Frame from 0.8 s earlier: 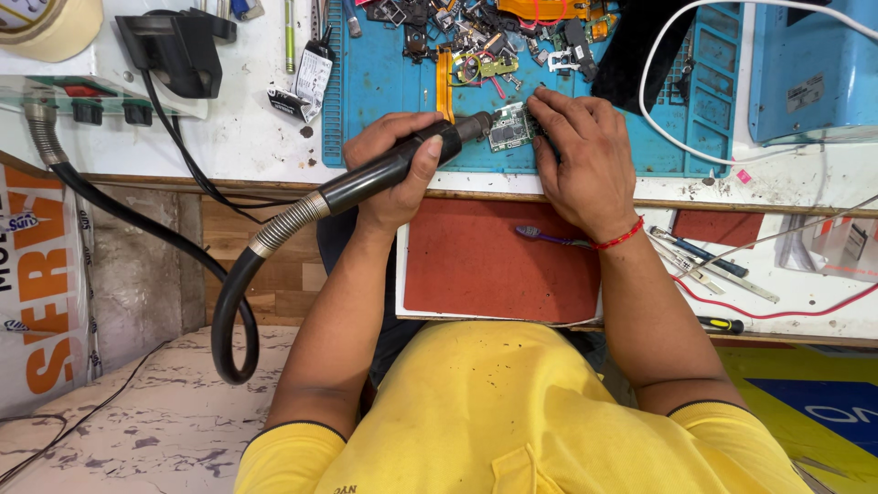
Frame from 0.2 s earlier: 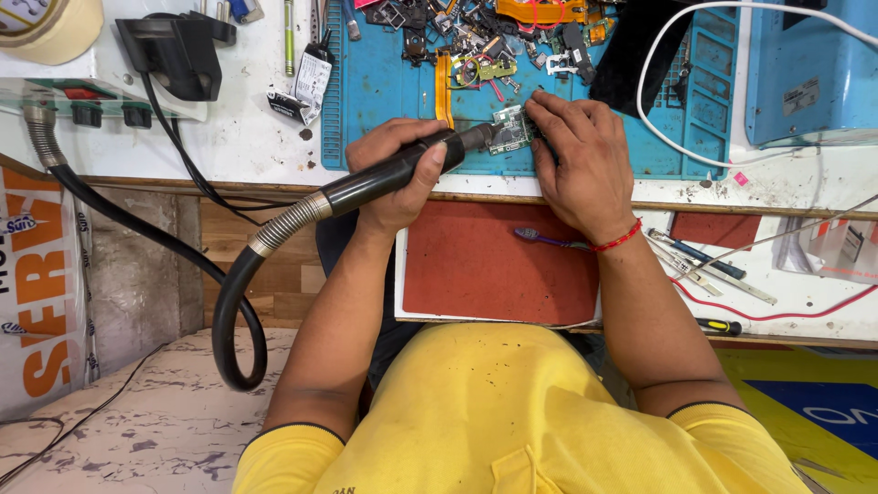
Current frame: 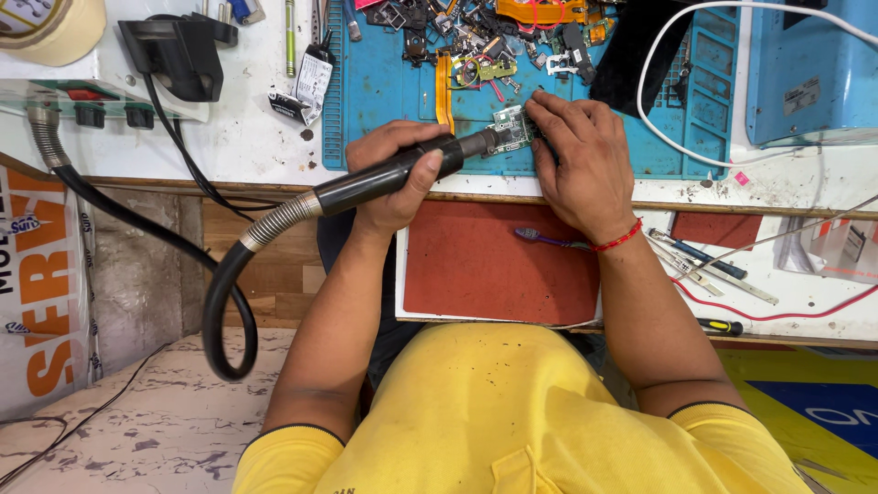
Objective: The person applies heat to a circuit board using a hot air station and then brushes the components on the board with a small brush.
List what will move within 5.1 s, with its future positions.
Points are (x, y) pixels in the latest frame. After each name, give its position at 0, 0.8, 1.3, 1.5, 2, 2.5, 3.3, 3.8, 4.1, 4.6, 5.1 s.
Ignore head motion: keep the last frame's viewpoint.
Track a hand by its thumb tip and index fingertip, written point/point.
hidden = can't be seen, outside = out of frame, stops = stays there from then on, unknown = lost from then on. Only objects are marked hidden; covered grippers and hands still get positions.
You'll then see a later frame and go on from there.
black hot air gun with hose: (387, 176) (390, 172) (379, 171) (376, 176) (370, 178) (374, 178) (366, 168) (367, 167) (366, 166) (356, 174) (369, 178)
left hand: (437, 150)/(435, 128) (443, 153)/(441, 128) (432, 147)/(434, 129) (428, 150)/(432, 135) (424, 152)/(425, 136) (429, 159)/(429, 141) (423, 150)/(421, 130) (426, 148)/(422, 129) (423, 147)/(419, 128) (416, 149)/(418, 131) (427, 155)/(428, 137)
right hand: (535, 143)/(530, 104) (524, 150)/(537, 99) (526, 166)/(530, 127) (533, 164)/(532, 125) (536, 161)/(537, 125) (538, 160)/(537, 119) (531, 157)/(538, 110) (533, 155)/(533, 106) (536, 157)/(536, 109) (538, 158)/(535, 113) (536, 163)/(532, 118)

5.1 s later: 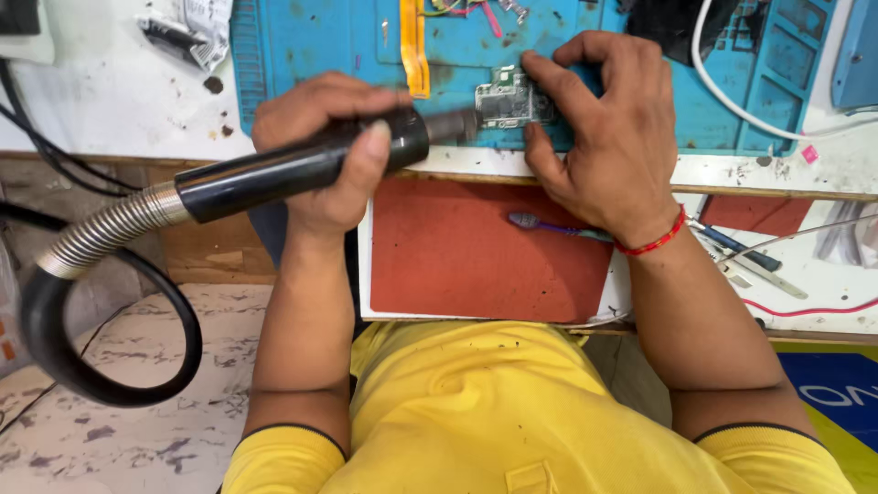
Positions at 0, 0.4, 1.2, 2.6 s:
left hand: (383, 133)/(387, 104) (371, 134)/(374, 100) (362, 129)/(375, 103) (387, 143)/(390, 115)
right hand: (540, 133)/(535, 71) (539, 130)/(533, 66) (534, 131)/(528, 62) (546, 115)/(534, 54)

